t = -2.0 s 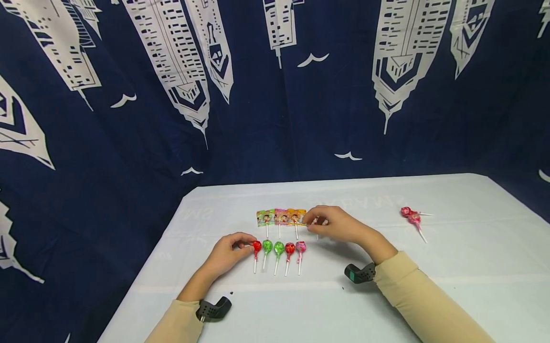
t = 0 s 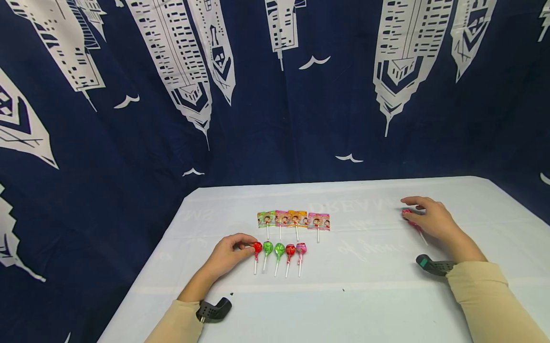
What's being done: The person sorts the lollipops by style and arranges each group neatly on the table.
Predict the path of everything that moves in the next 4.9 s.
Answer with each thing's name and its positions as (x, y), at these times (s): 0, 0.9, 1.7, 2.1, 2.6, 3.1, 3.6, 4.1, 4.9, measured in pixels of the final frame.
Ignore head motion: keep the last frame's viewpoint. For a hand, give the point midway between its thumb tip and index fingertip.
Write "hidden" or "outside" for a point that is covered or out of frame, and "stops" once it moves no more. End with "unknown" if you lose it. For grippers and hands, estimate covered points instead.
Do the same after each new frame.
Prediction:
red round lollipop: (407, 212) (407, 212) (405, 207) (399, 202) (390, 198) (377, 199) (365, 206) (354, 215) (338, 232)
right hand: (408, 208) (410, 212) (406, 207) (400, 200) (391, 197) (380, 198) (368, 203) (356, 210) (341, 226)

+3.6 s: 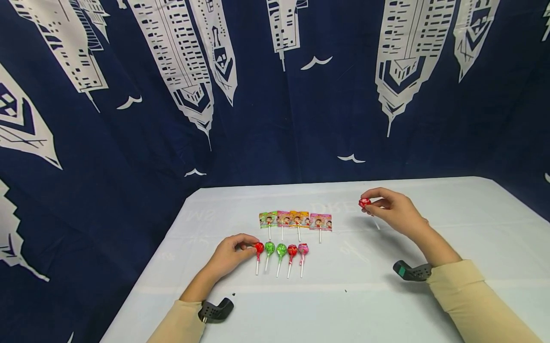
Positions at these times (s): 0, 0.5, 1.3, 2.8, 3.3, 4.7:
red round lollipop: (367, 207) (356, 215) (340, 233) (317, 256) stops
right hand: (370, 203) (359, 210) (343, 226) (320, 250) (319, 251) (325, 239)

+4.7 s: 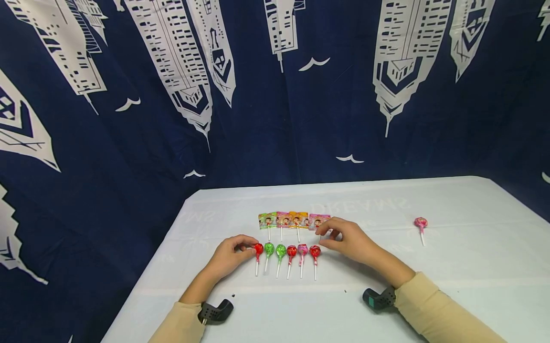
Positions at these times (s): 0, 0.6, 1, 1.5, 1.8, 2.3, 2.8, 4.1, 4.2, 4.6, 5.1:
pink round lollipop: (421, 229) (421, 229) (421, 229) (421, 229) (421, 229) (421, 229) (421, 229) (421, 227) (421, 227) (419, 226) (411, 221)
right hand: (324, 240) (353, 215) (372, 206) (390, 208) (401, 207) (415, 211) (420, 216) (418, 220) (418, 220) (418, 218) (410, 214)

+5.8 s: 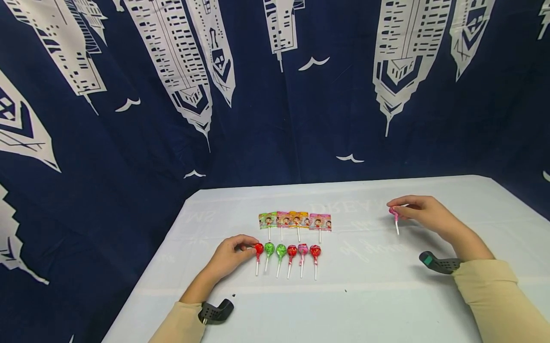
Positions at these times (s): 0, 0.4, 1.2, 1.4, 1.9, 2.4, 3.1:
pink round lollipop: (395, 216) (386, 216) (365, 220) (360, 224) (347, 234) (335, 246) hidden
right hand: (396, 207) (388, 207) (366, 214) (362, 217) (351, 228) (339, 240) unknown

